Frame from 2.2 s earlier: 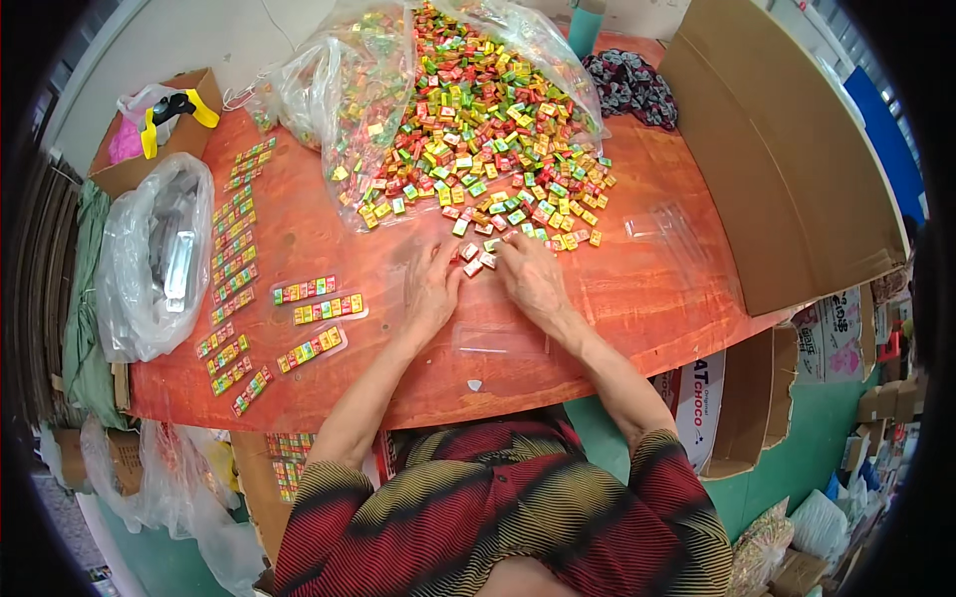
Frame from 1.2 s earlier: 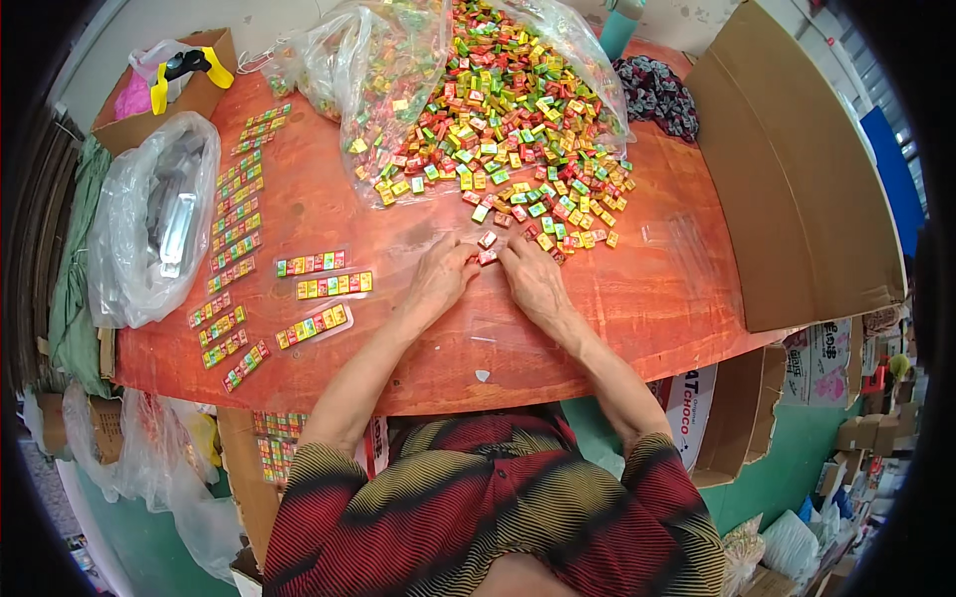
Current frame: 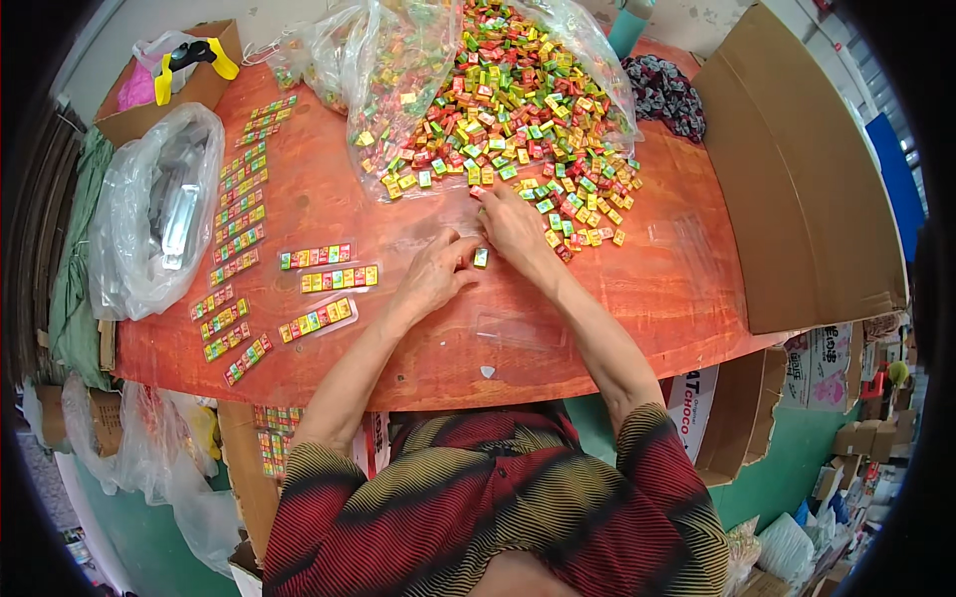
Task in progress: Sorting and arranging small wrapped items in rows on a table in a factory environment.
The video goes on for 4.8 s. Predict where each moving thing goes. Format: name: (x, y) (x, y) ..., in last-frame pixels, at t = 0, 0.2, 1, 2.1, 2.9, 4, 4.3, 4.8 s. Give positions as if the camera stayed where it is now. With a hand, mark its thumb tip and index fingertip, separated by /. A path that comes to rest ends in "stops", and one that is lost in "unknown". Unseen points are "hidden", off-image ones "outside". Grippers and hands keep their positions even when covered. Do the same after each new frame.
left hand: (477, 281)/(479, 249) (488, 277)/(489, 255) (484, 274)/(483, 255) (506, 279)/(506, 253) (514, 282)/(522, 260) (516, 284)/(525, 261) (511, 290)/(522, 259) (503, 286)/(518, 261)
right hand: (486, 210)/(486, 200) (492, 220)/(486, 209) (526, 257)/(526, 251) (542, 271)/(547, 259) (577, 279)/(583, 264) (537, 295)/(542, 264) (541, 300)/(538, 261) (533, 295)/(529, 265)

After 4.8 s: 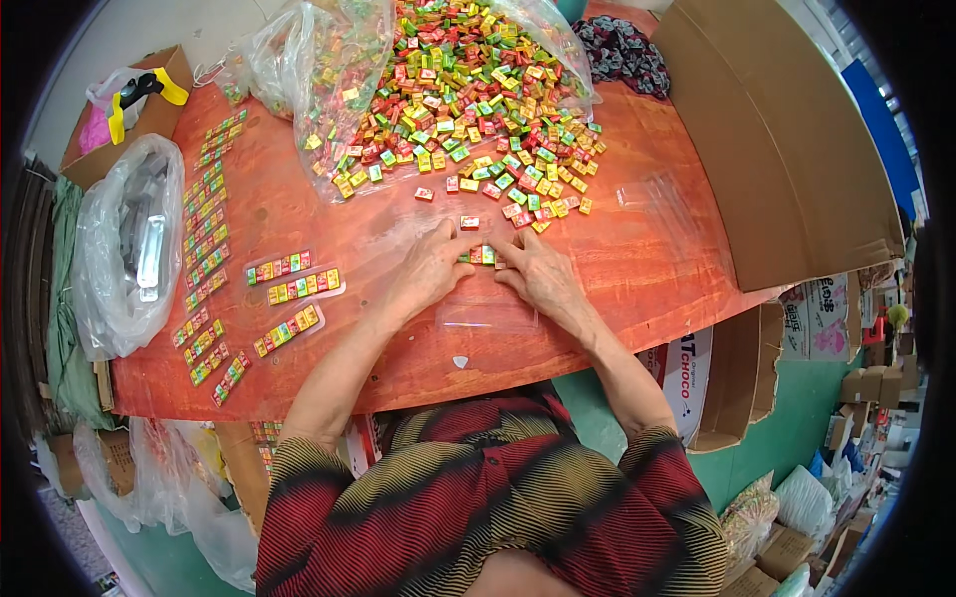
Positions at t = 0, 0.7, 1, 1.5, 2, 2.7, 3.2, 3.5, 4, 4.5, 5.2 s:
row of wrapped candies: (482, 255) (494, 312) (490, 317) (489, 315) (407, 315) (393, 307) (394, 324) (381, 339) (314, 359) (301, 354) (301, 354)
clear plastic tray: (487, 315) (487, 315) (489, 318) (490, 316) (404, 316) (393, 308) (397, 325) (383, 339) (315, 360) (304, 356) (304, 356)
clear plastic tray: hidden hidden hidden hidden hidden (611, 256) (561, 273) (573, 296) (528, 285) (466, 311) (443, 313)
left hand: (472, 270)/(484, 243) (481, 336)/(477, 305) (474, 352)/(472, 315) (484, 365)/(471, 311) (444, 353)/(427, 297) (432, 330)/(419, 286) (439, 344)/(435, 305) (424, 352)/(420, 316) (350, 370)/(346, 341) (489, 327)/(484, 287) (501, 338)/(507, 304)
right hand: (504, 276)/(496, 246) (527, 329)/(524, 299) (516, 355)/(520, 314) (508, 376)/(524, 310) (588, 230)/(597, 203) (607, 269)/(600, 229) (577, 291)/(572, 263) (561, 291)/(555, 259) (541, 307)/(524, 290) (568, 265)/(572, 236) (609, 282)/(612, 269)

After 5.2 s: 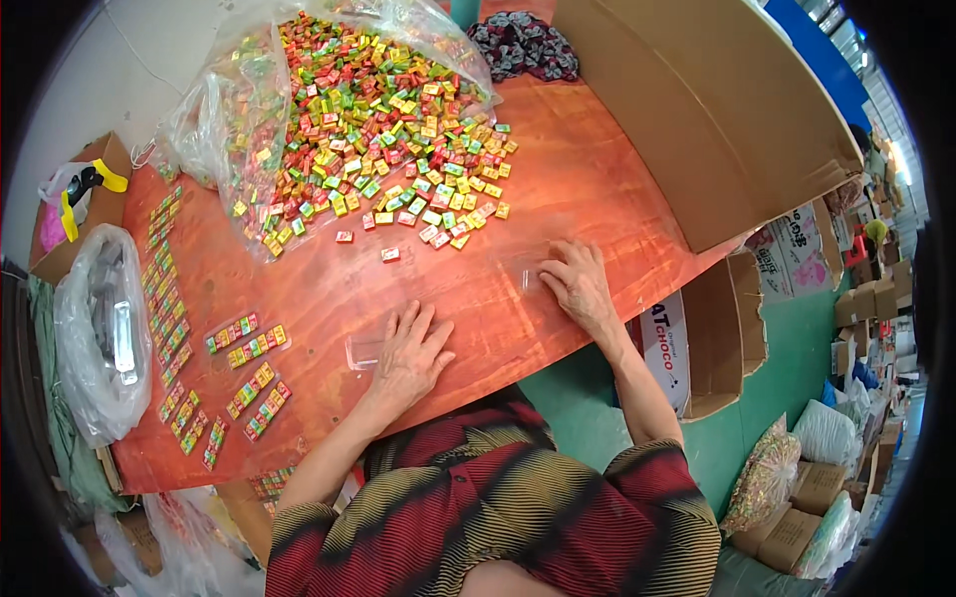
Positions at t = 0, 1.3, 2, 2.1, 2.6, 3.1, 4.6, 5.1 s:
clear plastic tray: (388, 348) (376, 367) (376, 367) (376, 367) (390, 364) (387, 356) stops
clear plastic tray: (500, 301) (468, 305) (475, 334) stops
clear plastic tray: (550, 275) (548, 281) (540, 278) (542, 267) (569, 211) hidden hidden hidden
left hand: (451, 360)/(449, 325) (488, 334)/(483, 292) (499, 364)/(500, 333) (493, 371)/(491, 335) (421, 354)/(400, 315) (355, 208)/(343, 179) (348, 292)/(346, 271) (370, 322)/(359, 306)
right hand: (550, 279)/(549, 267) (569, 304)/(569, 282) (558, 302)/(543, 286) (558, 287)/(546, 269) (581, 219)/(575, 206) (435, 175)/(435, 141) (375, 278)/(368, 263) (392, 298)/(378, 285)

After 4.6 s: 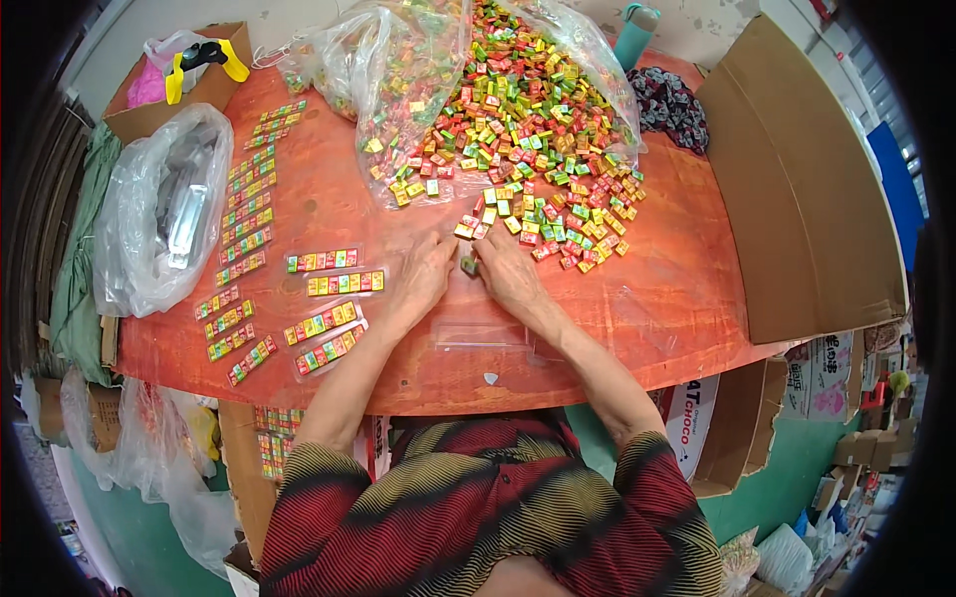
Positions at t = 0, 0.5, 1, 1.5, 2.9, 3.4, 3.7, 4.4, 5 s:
row of wrapped candies: hidden hidden (486, 280) (498, 276) (503, 267) (502, 270) (503, 270) (503, 277) (492, 282)
left hand: (451, 265)/(456, 245) (462, 301)/(458, 281) (491, 299)/(491, 268) (507, 291)/(507, 271) (498, 280)/(499, 259) (494, 281)/(496, 262) (493, 283)/(496, 262) (486, 290)/(495, 267) (479, 293)/(491, 271)
right hand: (482, 262)/(482, 246) (491, 287)/(483, 270) (512, 281)/(514, 262) (531, 259)/(530, 250) (540, 243)/(546, 234) (533, 264)/(539, 253) (542, 289)/(550, 272) (523, 297)/(519, 265) (514, 297)/(513, 276)

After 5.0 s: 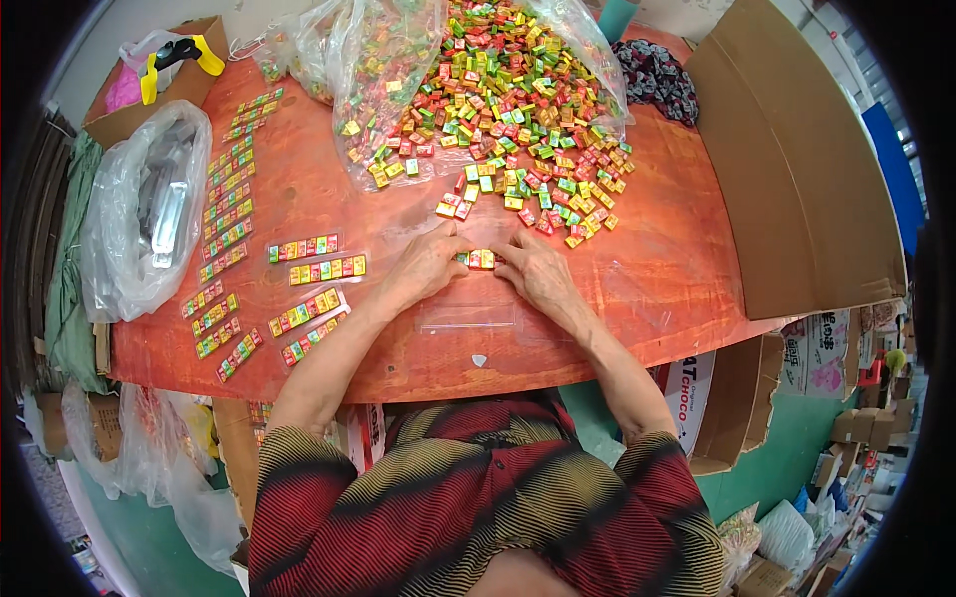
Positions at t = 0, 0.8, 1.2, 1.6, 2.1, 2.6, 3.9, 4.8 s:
row of wrapped candies: (478, 260) (468, 311) (433, 317) (399, 318) stops
clear plastic tray: (466, 316) (467, 312) (430, 319) (396, 318) stops
clear plastic tray: hidden hidden (549, 327) (543, 323) (532, 319) (513, 321) stops
left hand: (465, 272)/(477, 249) (455, 349)/(450, 310) (486, 355)/(483, 305) (448, 344)/(442, 310) (481, 265)/(482, 243) (472, 225)/(467, 199) (446, 242)/(446, 213) (460, 251)/(459, 231)
right hand: (501, 274)/(499, 253) (505, 342)/(500, 309) (494, 356)/(493, 313) (519, 341)/(518, 314) (537, 321)/(538, 303) (490, 200)/(483, 184) (481, 238)/(477, 229) (507, 238)/(504, 225)

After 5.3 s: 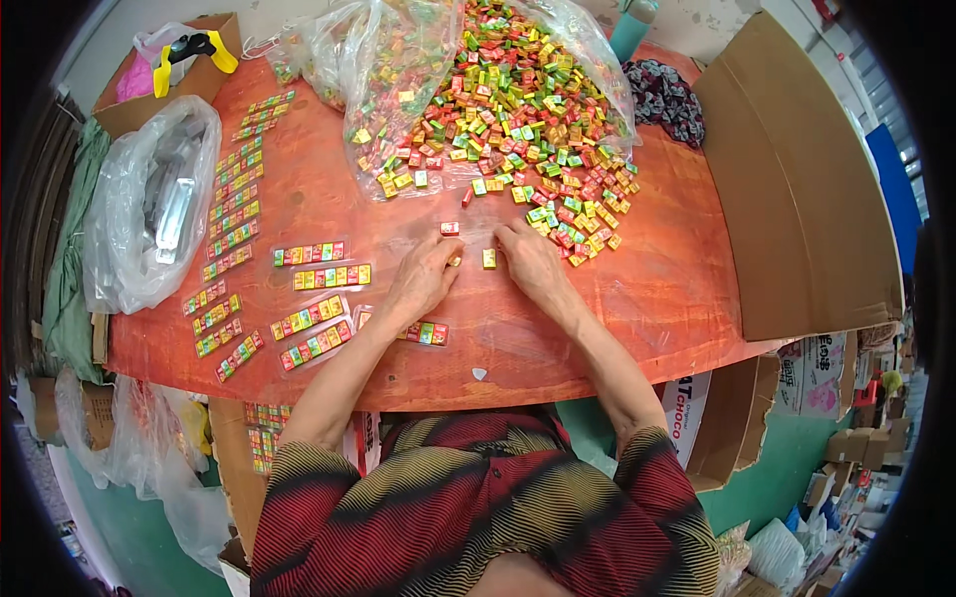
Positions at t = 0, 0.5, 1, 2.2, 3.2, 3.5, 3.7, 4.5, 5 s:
row of wrapped candies: hidden hidden (435, 254) (497, 262) (490, 268) (482, 264) (476, 264) (500, 266) (500, 267)
left hand: (458, 269)/(462, 249) (454, 271)/(461, 244) (432, 265)/(444, 240) (504, 278)/(508, 255) (494, 279)/(494, 260) (487, 276)/(488, 258) (480, 275)/(480, 259) (488, 281)/(493, 260) (487, 280)/(491, 257)
right hand: (511, 248)/(504, 240) (503, 257)/(494, 235) (489, 260)/(472, 245) (540, 269)/(536, 253) (543, 251)/(535, 240) (549, 262)/(549, 253) (528, 267)/(538, 254) (538, 277)/(545, 263) (569, 281)/(579, 270)

